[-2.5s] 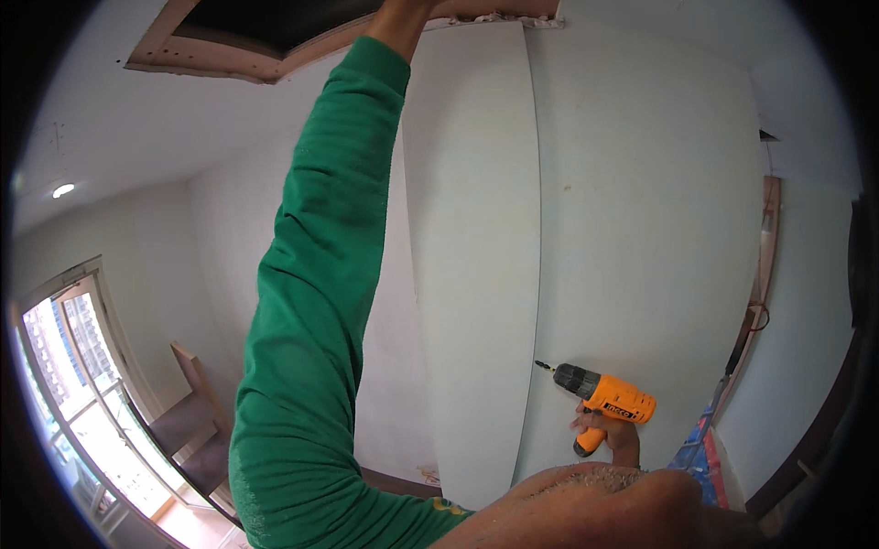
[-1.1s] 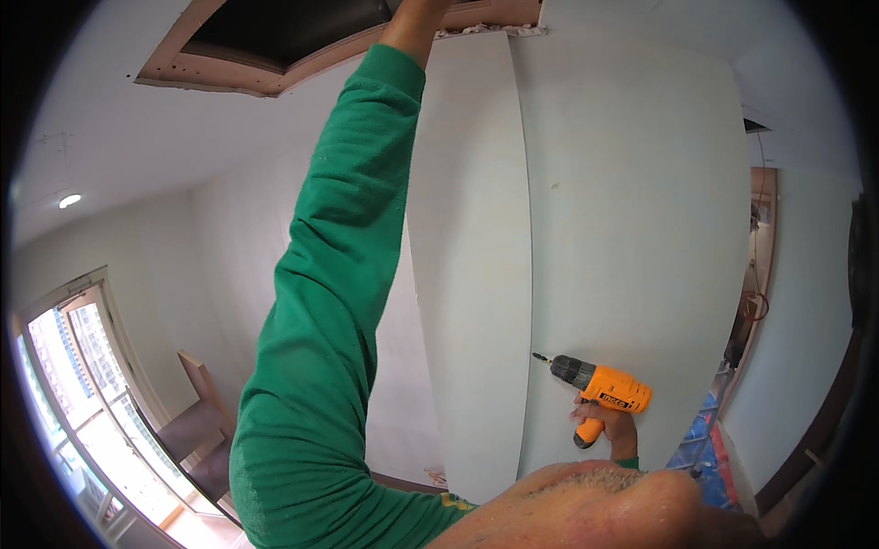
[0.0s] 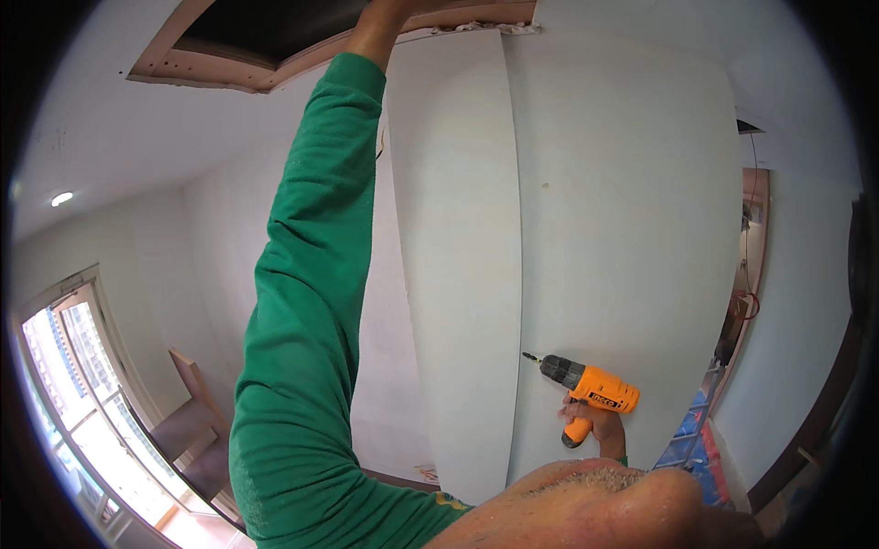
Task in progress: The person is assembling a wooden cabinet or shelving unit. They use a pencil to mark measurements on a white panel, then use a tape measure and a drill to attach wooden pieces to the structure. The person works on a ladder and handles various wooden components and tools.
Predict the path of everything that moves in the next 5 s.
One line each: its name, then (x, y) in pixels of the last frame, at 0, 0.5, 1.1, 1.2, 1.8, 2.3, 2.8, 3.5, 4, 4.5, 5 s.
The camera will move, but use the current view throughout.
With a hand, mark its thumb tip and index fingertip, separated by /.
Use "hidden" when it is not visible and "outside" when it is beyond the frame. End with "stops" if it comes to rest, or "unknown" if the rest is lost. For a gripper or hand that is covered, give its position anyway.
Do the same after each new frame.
orange cordless drill: (595, 387) (593, 388) (598, 389) (587, 388) (587, 393) (588, 393) (591, 398) (453, 380) (407, 347) (414, 338) (369, 339)
left hand: outside (514, 7)/outside outside outside (481, 23)/outside (477, 6)/outside (335, 232)/(305, 194) outside outside outside outside
right hand: (570, 411)/(573, 395) (569, 410)/(570, 393) (572, 410)/(574, 393) (562, 410)/(564, 394) (564, 414)/(566, 396) (564, 411)/(565, 395) (549, 422)/(547, 409) (437, 413)/(424, 402) (397, 375)/(393, 366) (423, 369)/(411, 368) (403, 375)/(393, 368)

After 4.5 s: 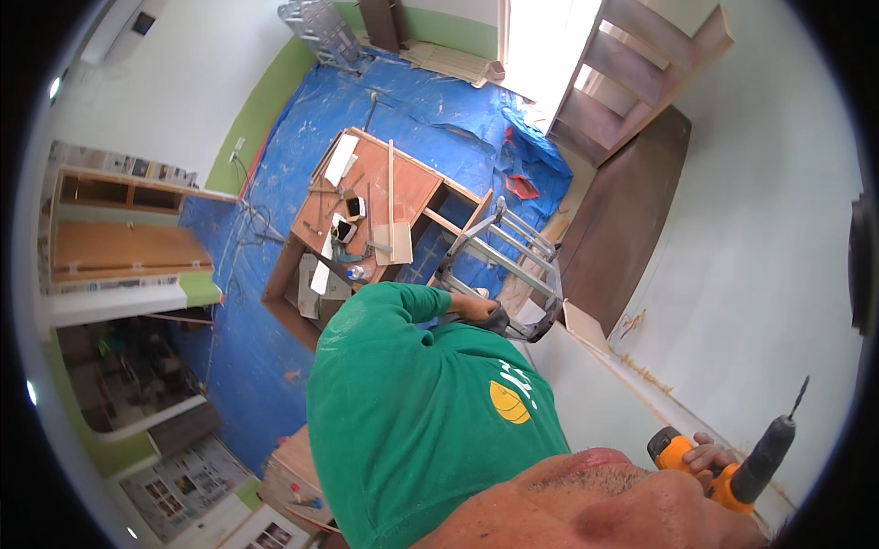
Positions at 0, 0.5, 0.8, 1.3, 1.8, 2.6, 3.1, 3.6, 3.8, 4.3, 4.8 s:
orange cordless drill: (735, 480) (773, 424) (731, 479) (723, 481) (711, 503) hidden hidden hidden hidden hidden hidden
left hand: (493, 329)/(497, 327) (487, 324)/(486, 319) (481, 319)/(477, 312) (467, 308)/(468, 303) (481, 283)/(485, 282) unknown
right hand: (700, 471)/(713, 451) (708, 454)/(725, 440) (705, 452)/(721, 439) (699, 456)/(715, 439) (693, 467)/(718, 450) unknown

